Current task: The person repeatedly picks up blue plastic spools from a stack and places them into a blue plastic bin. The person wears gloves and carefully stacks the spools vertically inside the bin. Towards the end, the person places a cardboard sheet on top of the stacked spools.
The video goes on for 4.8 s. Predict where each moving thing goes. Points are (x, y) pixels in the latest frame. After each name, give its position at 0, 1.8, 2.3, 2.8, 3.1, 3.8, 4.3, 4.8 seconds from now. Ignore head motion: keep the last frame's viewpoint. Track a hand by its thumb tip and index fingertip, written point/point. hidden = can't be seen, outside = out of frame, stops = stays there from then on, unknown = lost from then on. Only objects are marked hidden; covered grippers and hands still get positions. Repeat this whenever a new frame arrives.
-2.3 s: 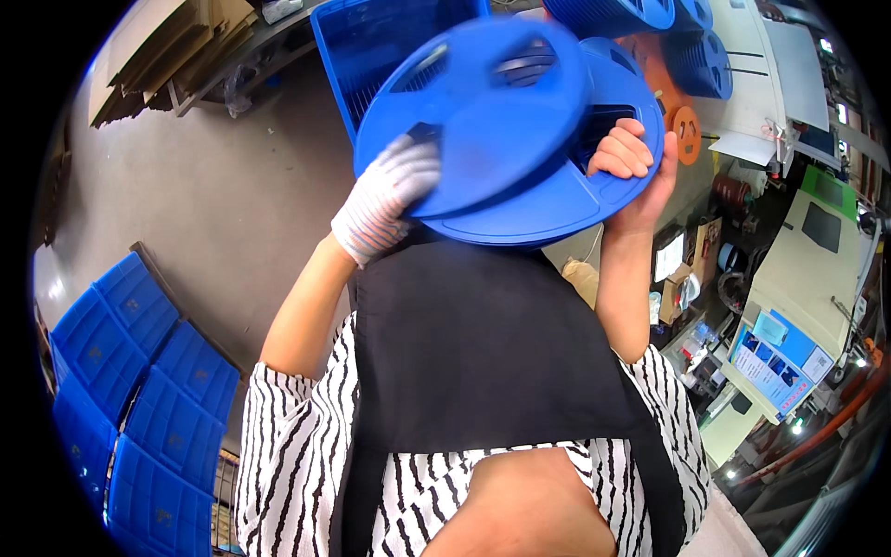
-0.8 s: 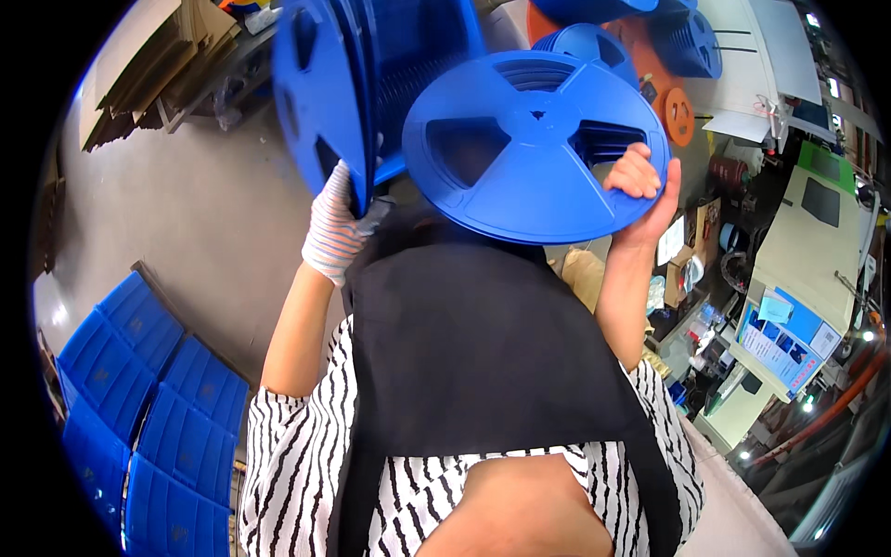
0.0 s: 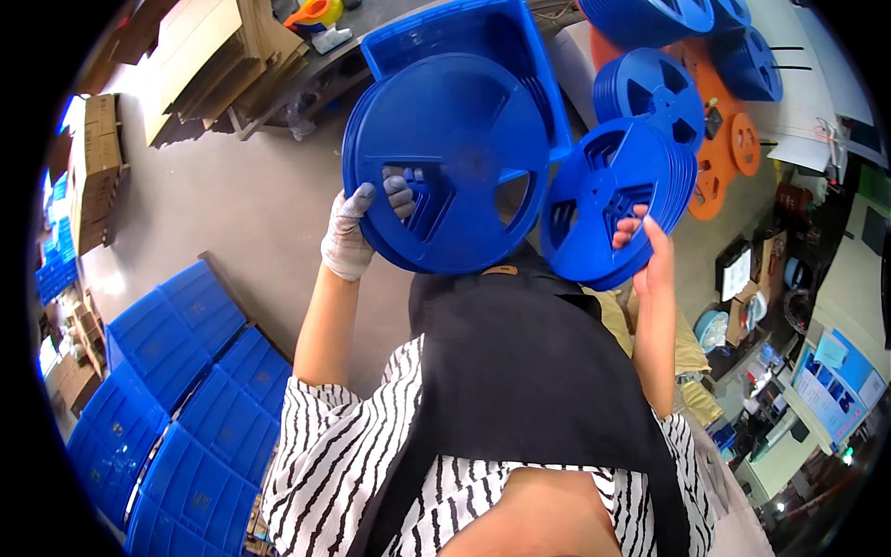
small bunch of blue spools: (448, 163) (517, 32) (512, 45) (509, 49) (508, 50) (503, 87) hidden hidden
bunch of blue spools: (618, 202) hidden hidden (572, 273) (567, 282) (586, 237) (644, 183) (661, 228)
left hand: (361, 192)/(390, 174) (504, 24)/(509, 28) (495, 33)/(495, 32) (500, 42)/(496, 41) (479, 38)/(492, 40) (462, 100)/(459, 98) (444, 143)/(447, 139) (479, 165)/(467, 135)

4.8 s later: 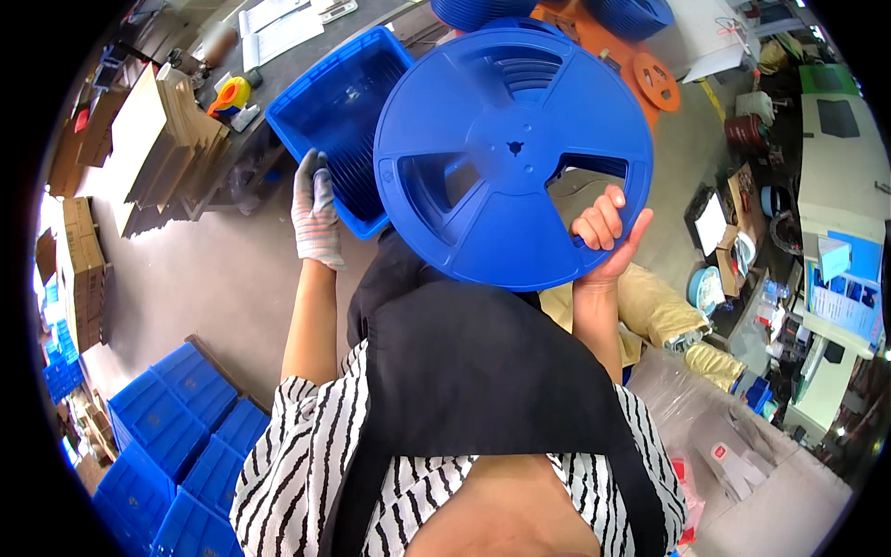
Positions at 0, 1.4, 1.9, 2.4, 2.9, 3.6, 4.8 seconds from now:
bunch of blue spools: (514, 156) (440, 113) (442, 102) (405, 95) (455, 72) (429, 60) (415, 64)
small bunch of blue spools: hidden hidden hidden (265, 140) (252, 138) (247, 145) (282, 126)
left hand: (330, 169)/(320, 150) (469, 129)/(482, 73) (349, 127)/(338, 109) (281, 150)/(314, 122) (227, 154)/(281, 115) (251, 145)/(282, 131) (266, 148)/(311, 117)
right hand: (656, 214)/(623, 208) (601, 154)/(543, 168) (587, 107)/(536, 105) (439, 105)/(426, 111) (564, 68)/(540, 46) (552, 32)/(507, 18) (441, 27)/(446, 40)

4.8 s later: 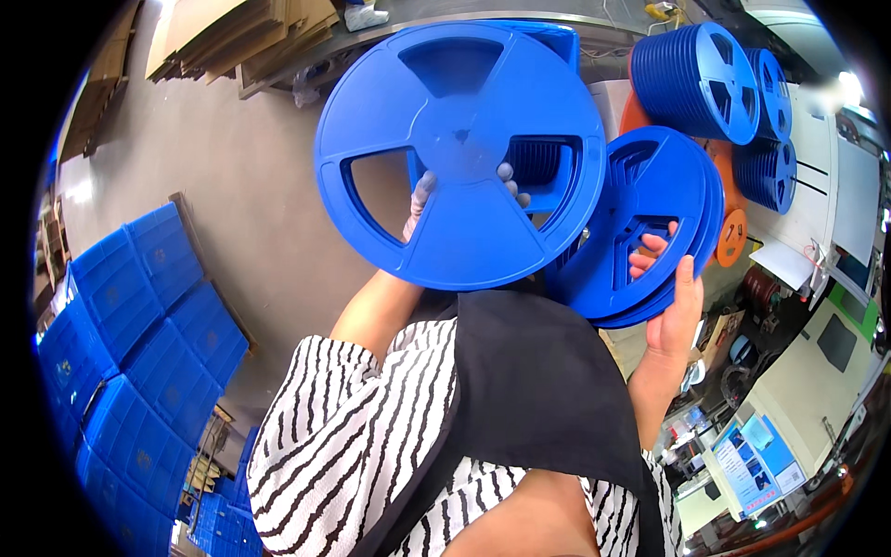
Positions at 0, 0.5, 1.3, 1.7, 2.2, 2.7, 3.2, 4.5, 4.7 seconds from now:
bunch of blue spools: (640, 227) (669, 213) (584, 176) (681, 200) (668, 204) (677, 185) (695, 173) hidden hidden
small bunch of blue spools: (461, 150) (382, 138) (487, 133) (468, 143) (417, 140) (404, 145) (433, 138) (463, 123) (489, 112)
left hand: (428, 171)/(500, 165) (335, 182)/(411, 134) (550, 177)/(568, 167) (456, 170)/(517, 154) (390, 161)/(444, 142) (369, 186)/(432, 151) (443, 167)/(464, 157) (479, 142)/(475, 123) (495, 117)/(499, 110)
right hand: (695, 254)/(676, 225) (737, 328)/(737, 288) (554, 293)/(572, 207) (743, 276)/(732, 244) (736, 300)/(729, 269) (751, 301)/(744, 262) (723, 284)/(724, 211) (486, 166)/(505, 131) (515, 136)/(521, 123)

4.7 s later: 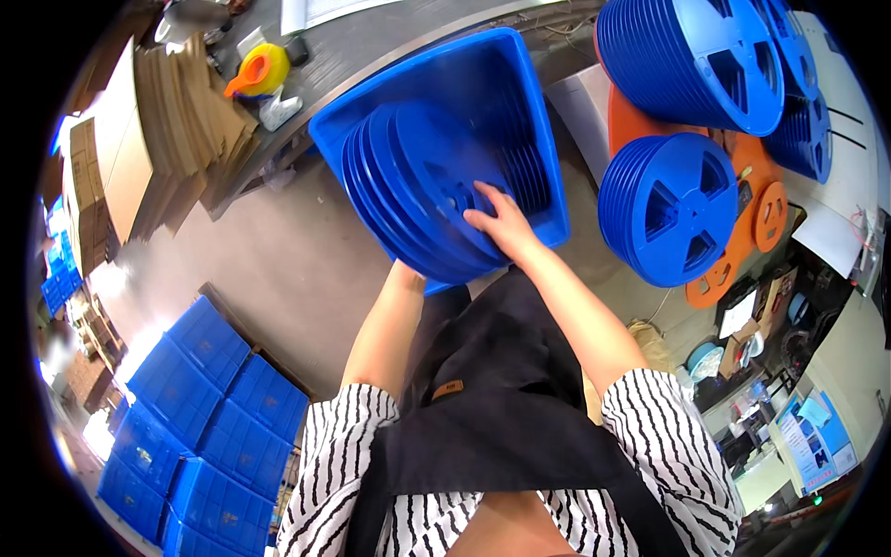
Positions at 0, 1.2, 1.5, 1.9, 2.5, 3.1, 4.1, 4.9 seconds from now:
small bunch of blue spools: (429, 192) (450, 142) (448, 144) (435, 189) (429, 188) (477, 130) (488, 106) hidden
stack of blue spools: (670, 207) (670, 207) (670, 207) (670, 207) (670, 207) (670, 207) (677, 207) (646, 269)
left hand: (432, 206)/(441, 185) (465, 139)/(454, 138) (472, 147)/(453, 144) (467, 191)/(443, 183) (440, 184)/(441, 173) (485, 134)/(494, 130) (433, 300)/(428, 290) (385, 294)/(384, 276)
right hand: (466, 214)/(478, 181) (546, 277)/(549, 257) (538, 274)/(539, 260) (494, 111)/(495, 103) (538, 123)/(532, 89) (530, 128)/(532, 97) (603, 191)/(616, 185) (734, 383)/(722, 344)

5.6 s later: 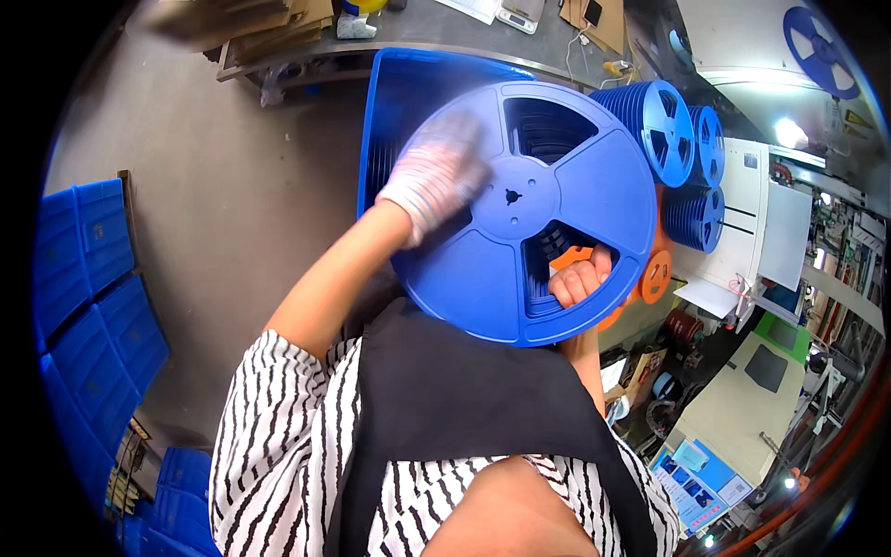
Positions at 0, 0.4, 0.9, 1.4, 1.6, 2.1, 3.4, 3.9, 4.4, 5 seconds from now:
stack of blue spools: (522, 209) (526, 200) (562, 182) (577, 196) (568, 198) (565, 190) (540, 196) (544, 210) (557, 208) (568, 208)
small bunch of blue spools: hidden hidden hidden (405, 148) (362, 153) (329, 141) (486, 189) (380, 172) (375, 164) (435, 213)
left hand: (491, 192)/(498, 140) (380, 147)/(374, 129) (498, 205)/(470, 163) (354, 176)/(425, 154) (333, 182)/(407, 163) (274, 185)/(338, 164) (492, 219)/(467, 169) (348, 204)/(368, 189) (312, 195)/(377, 169) (364, 192)/(391, 174)
right hand: (629, 301)/(607, 279) (644, 281)/(616, 265) (583, 251)/(557, 210) (646, 270)/(624, 249) (656, 272)/(636, 254) (659, 279)/(647, 267) (529, 244)/(513, 210) (600, 243)/(581, 233) (648, 285)/(629, 270) (658, 287)/(637, 267)

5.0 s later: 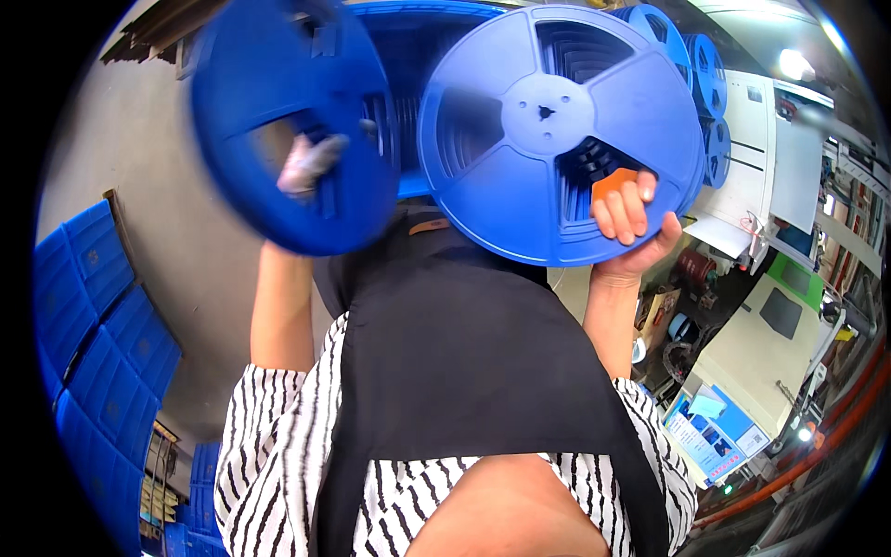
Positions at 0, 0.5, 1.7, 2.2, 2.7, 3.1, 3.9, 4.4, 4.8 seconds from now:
stack of blue spools: (560, 132) (549, 125) (570, 161) (546, 161) (546, 162) (572, 138) (557, 109) (565, 101) (563, 130)
small bunch of blue spools: (297, 118) (469, 119) outside outside (492, 28) (480, 22) hidden hidden hidden
single blue spool: hidden hidden hidden hidden hidden hidden hidden (486, 74) (340, 94)
left hand: (324, 146)/(355, 123) (479, 144)/(499, 143) (363, 105)/(423, 95) (405, 85)/(409, 83) (392, 80)/(394, 82) (329, 167)/(327, 180) (344, 83)/(346, 60) (469, 118)/(454, 65) (311, 121)/(394, 78)
right hand: (676, 218)/(648, 196) (511, 187)/(489, 153) (632, 191)/(609, 176) (582, 204)/(560, 195) (576, 200)/(554, 195) (659, 195)/(624, 190) (699, 212)/(667, 202) (595, 160)/(555, 128) (650, 164)/(612, 149)

